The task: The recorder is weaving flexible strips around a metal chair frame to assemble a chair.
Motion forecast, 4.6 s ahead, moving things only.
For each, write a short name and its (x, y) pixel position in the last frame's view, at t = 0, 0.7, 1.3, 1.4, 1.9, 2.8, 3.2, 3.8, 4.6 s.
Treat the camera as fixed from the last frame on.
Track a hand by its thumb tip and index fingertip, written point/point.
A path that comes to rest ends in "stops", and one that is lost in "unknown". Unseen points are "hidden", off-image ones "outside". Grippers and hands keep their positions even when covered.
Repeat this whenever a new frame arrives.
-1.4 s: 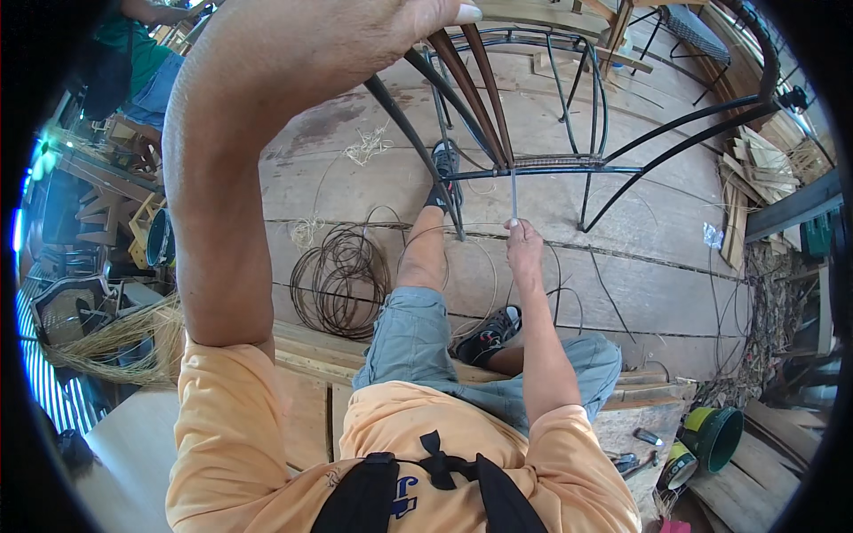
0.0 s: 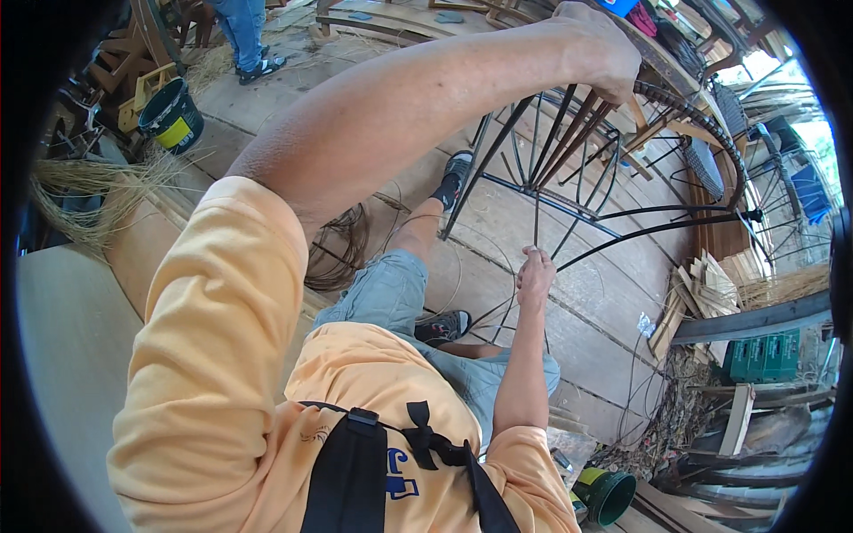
long brown weaving strip: (537, 229) (528, 238) (554, 209) (555, 202) (532, 218) (534, 232) (526, 235) (539, 231) (554, 209)
left hand: (599, 91)/(601, 76) (510, 194)/(517, 172) (529, 204)/(534, 193) (529, 203)/(533, 191) (525, 201)/(528, 192) (529, 198)/(537, 193) (528, 200)/(538, 196) (537, 203)/(536, 192) (546, 205)/(546, 204)
right hand: (531, 248)/(525, 252) (525, 255)/(515, 259) (566, 221)/(555, 215) (577, 209)/(563, 202) (549, 231)/(531, 231) (544, 262)/(529, 265) (538, 232)/(542, 228) (559, 177)/(560, 181) (563, 217)/(561, 219)

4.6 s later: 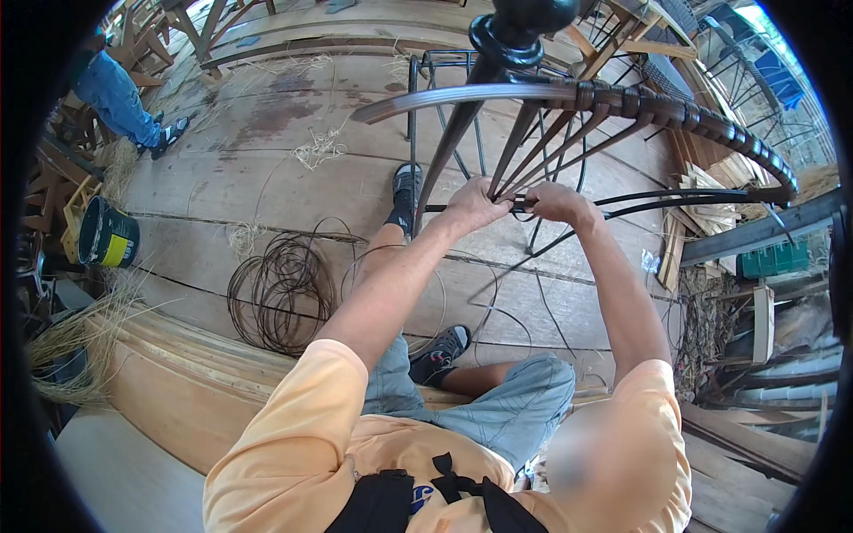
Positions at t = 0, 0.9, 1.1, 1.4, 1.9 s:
long brown weaving strip: (522, 204) (539, 214) (521, 235) (508, 280) (495, 334)
left hand: (512, 206)/(511, 202) (506, 209)/(503, 201) (507, 207)/(501, 203) (503, 205)/(495, 198) (502, 296)/(499, 307)
right hand: (535, 208)/(534, 208) (573, 239)/(561, 235) (543, 269)/(539, 261) (502, 338)/(497, 339) (490, 377)/(484, 380)

